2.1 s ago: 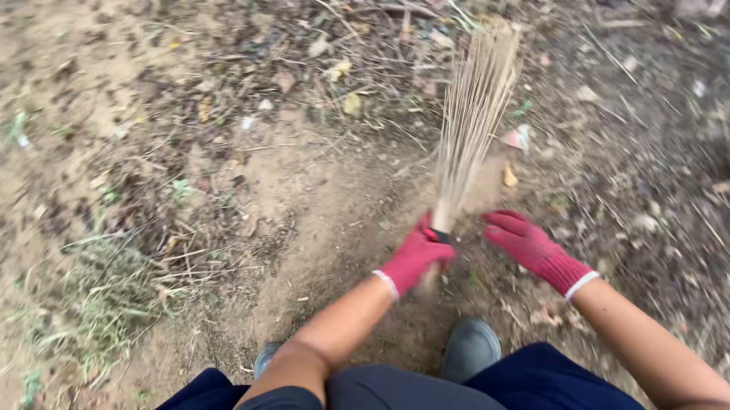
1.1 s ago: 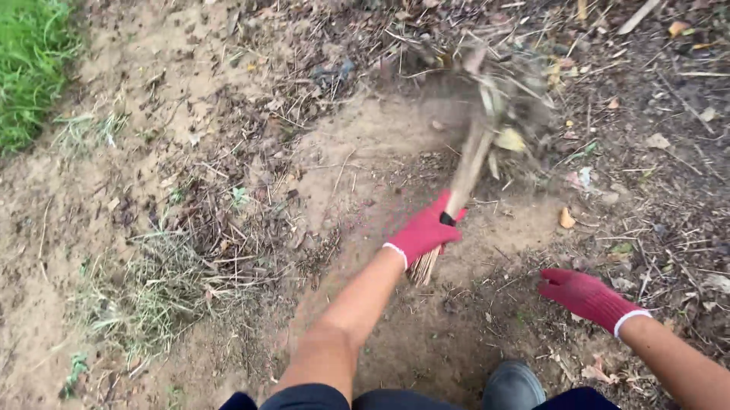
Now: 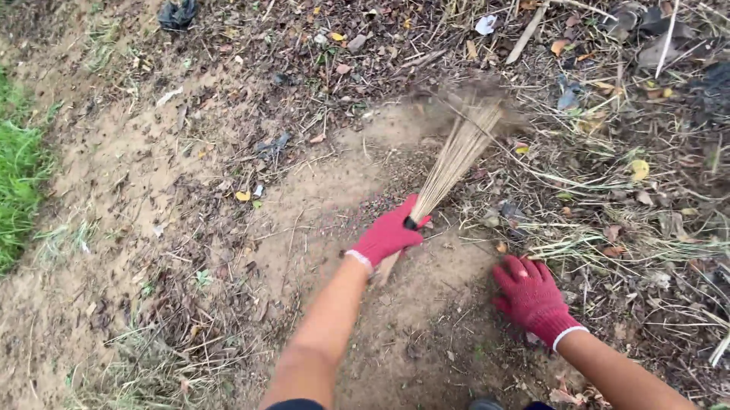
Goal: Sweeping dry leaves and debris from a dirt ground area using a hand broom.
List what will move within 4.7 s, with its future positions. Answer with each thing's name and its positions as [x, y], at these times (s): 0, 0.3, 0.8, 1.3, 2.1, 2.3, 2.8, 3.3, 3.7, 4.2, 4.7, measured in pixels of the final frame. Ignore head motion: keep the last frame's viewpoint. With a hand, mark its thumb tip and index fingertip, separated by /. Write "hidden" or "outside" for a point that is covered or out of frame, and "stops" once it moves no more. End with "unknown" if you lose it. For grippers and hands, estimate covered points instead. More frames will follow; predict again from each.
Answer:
stick hand broom: [443, 180] [380, 136] [412, 174] [388, 253] [464, 229] [377, 270] [450, 242] [503, 270] [654, 209] [515, 240] [532, 181]
bunch of long grass stalks: [593, 243] [593, 243] [593, 243] [593, 243] [605, 222] [607, 210] [592, 218] [624, 243] [623, 150] outside outside
left hand: [417, 241]/[415, 196] [388, 174]/[378, 147] [415, 227]/[409, 208] [410, 314]/[390, 272] [453, 291]/[430, 243] [404, 319]/[373, 289] [468, 309]/[445, 260] [476, 358]/[464, 313] [432, 348]/[426, 319] [431, 359]/[426, 332] [407, 359]/[403, 340]
right hand: [499, 305]/[497, 269] [500, 295]/[498, 261] [501, 294]/[499, 260] [499, 293]/[498, 260] [530, 258]/[529, 235] [557, 246]/[558, 224] [528, 282]/[531, 274] [555, 329]/[522, 291] [676, 219]/[672, 198] [557, 286]/[541, 250] [549, 232]/[545, 206]

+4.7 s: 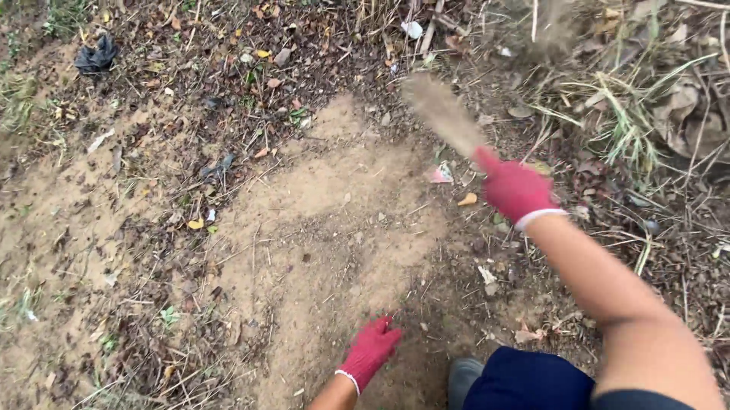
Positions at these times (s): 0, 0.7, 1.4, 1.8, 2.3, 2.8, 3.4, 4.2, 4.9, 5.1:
stick hand broom: [468, 139] [478, 116] [506, 125] [564, 152] [489, 261] [522, 241] [525, 159] [449, 205] [457, 187] [391, 223]
left hand: [399, 331]/[393, 317] [421, 331]/[412, 309] [404, 327]/[401, 307] [452, 281]/[442, 253] [439, 294]/[433, 256] [472, 254]/[470, 229] [484, 171]/[473, 159] [416, 213]/[403, 197] [449, 257]/[433, 233] [376, 277]/[375, 257]
right hand: [491, 179]/[483, 158] [506, 145]/[502, 134] [537, 169]/[531, 137] [551, 185]/[560, 162] [532, 270]/[540, 264] [529, 280]/[538, 251] [526, 276]/[534, 246] [521, 265]/[528, 246] [527, 202]/[536, 193] [506, 214]/[515, 200]

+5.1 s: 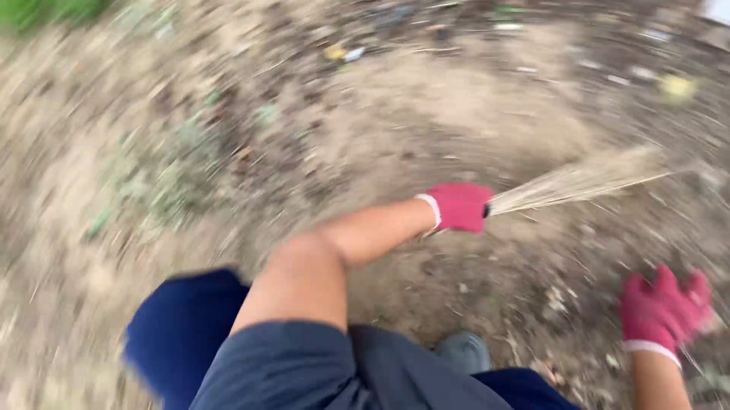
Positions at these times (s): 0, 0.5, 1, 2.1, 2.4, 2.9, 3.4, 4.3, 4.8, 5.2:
stick hand broom: [536, 194] [186, 153] [194, 146] [278, 80] [304, 107] [147, 172] [228, 169] [159, 297] [139, 167] [289, 113]
clump of cut grass: [171, 171] [171, 171] [171, 171] [171, 171] [171, 171] [171, 171] [237, 123] [355, 106] stops
left hand: [475, 227]/[485, 209] [210, 185]/[198, 175] [214, 177]/[207, 164] [284, 119]/[272, 92] [300, 143]/[290, 108] [179, 197]/[161, 187] [232, 209]/[213, 182] [204, 295]/[170, 309] [170, 188]/[137, 178] [262, 176]/[255, 142]
right hand: [634, 279]/[658, 276] [566, 255]/[568, 230] [409, 225]/[412, 208] [393, 228]/[411, 206] [397, 229]/[415, 206] [391, 215]/[410, 195] [365, 217]/[380, 188] [375, 218]/[392, 194] [380, 238]/[384, 211] [376, 240]/[384, 215]

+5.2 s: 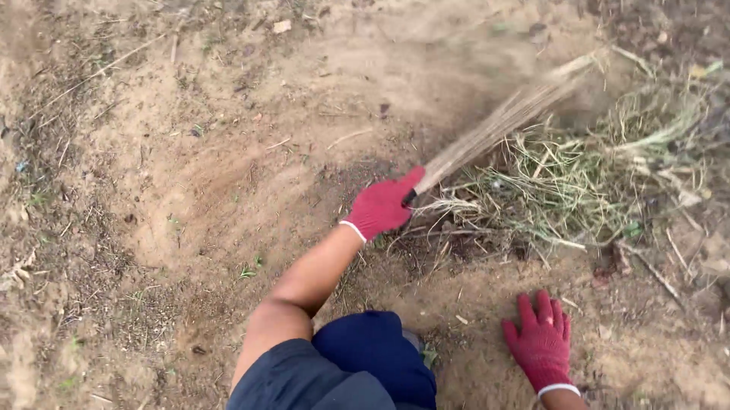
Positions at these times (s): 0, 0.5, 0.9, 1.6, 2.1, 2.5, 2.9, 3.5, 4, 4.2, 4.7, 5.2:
stick hand broom: [473, 145] [454, 199] [438, 273] [562, 273] [564, 276] [581, 265] [394, 271] [607, 316] [726, 339] [705, 305] outside outside
clump of cut grass: [570, 177] [570, 177] [570, 177] outside outside outside outside outside outside outside hidden hidden
left hand: [405, 207]/[410, 161] [436, 271]/[417, 219] [393, 266]/[390, 252] [389, 272]/[386, 253] [382, 263]/[378, 246] [372, 267]/[367, 249] [352, 240]/[346, 227] [359, 240]/[356, 228] outside/[667, 343] [649, 373]/[656, 313] outside outside
right hand: [506, 322]/[523, 295] [426, 279]/[423, 264] [481, 324]/[461, 285] [566, 339]/[575, 309] [569, 346]/[587, 307] [579, 329]/[586, 302] [441, 322]/[422, 291] [644, 392]/[627, 343] [682, 370]/[665, 343] [698, 392]/[684, 371] outside outside

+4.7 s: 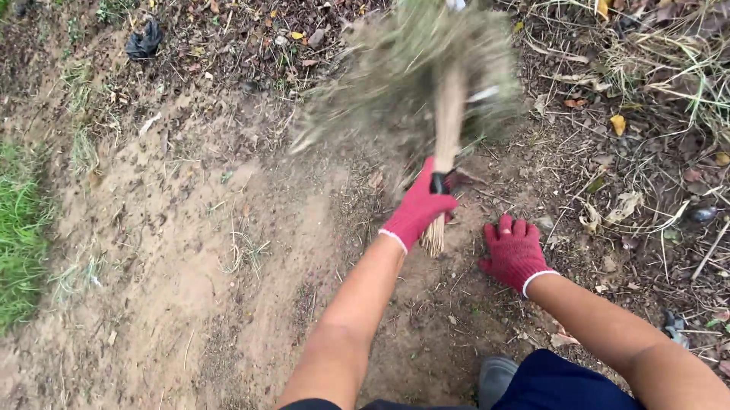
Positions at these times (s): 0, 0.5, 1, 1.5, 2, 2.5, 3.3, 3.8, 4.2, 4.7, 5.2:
stick hand broom: [446, 148] [353, 162] [360, 205] [358, 230] [375, 234] [383, 235] [422, 205] [472, 175] [415, 190] [575, 116] [566, 164]
clump of cut grass: [416, 68] [492, 31] [492, 31] [492, 31] hidden hidden hidden hidden hidden hidden hidden
left hand: [454, 203]/[434, 154] [383, 192]/[359, 173] [378, 241]/[362, 221] [380, 270]/[365, 249] [391, 307]/[366, 262] [379, 266]/[399, 267] [453, 264]/[438, 246] [444, 266]/[420, 236] [449, 292]/[423, 259] [436, 315]/[428, 299] [442, 319]/[436, 303]
right hand: [480, 266]/[492, 226] [485, 259]/[500, 220] [492, 252]/[503, 221] [465, 254]/[477, 221] [425, 175]/[423, 165] [403, 290]/[407, 291] [463, 217]/[462, 227] [447, 194]/[446, 206] [422, 245]/[433, 206] [586, 183]/[553, 163] [579, 214]/[584, 164]

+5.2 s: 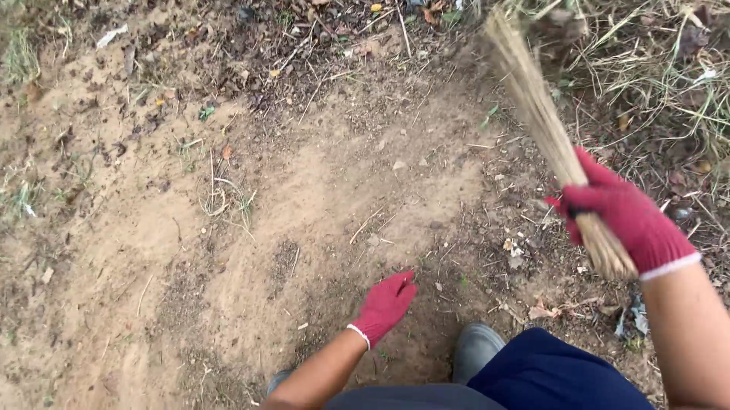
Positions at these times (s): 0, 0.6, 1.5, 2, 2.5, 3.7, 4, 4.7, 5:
stick hand broom: [559, 148] [499, 132] [385, 184] [265, 214] [155, 226] [55, 231] [110, 195] [31, 329] [69, 290]
left hand: [414, 287]/[409, 273] [459, 253]/[447, 233] [322, 265]/[327, 225] [287, 258]/[282, 250] [187, 254]/[180, 246] [104, 236]/[92, 230] [139, 236]/[113, 221] [89, 307]/[79, 314] [110, 317]/[90, 320]
right hand: [564, 195]/[573, 150] [509, 198]/[516, 157] [467, 98]/[463, 98] [409, 124]/[417, 121] [291, 203]/[302, 195] [241, 225]/[248, 202] [241, 226]/[246, 197] [241, 226]/[246, 202] [242, 228]/[247, 204]

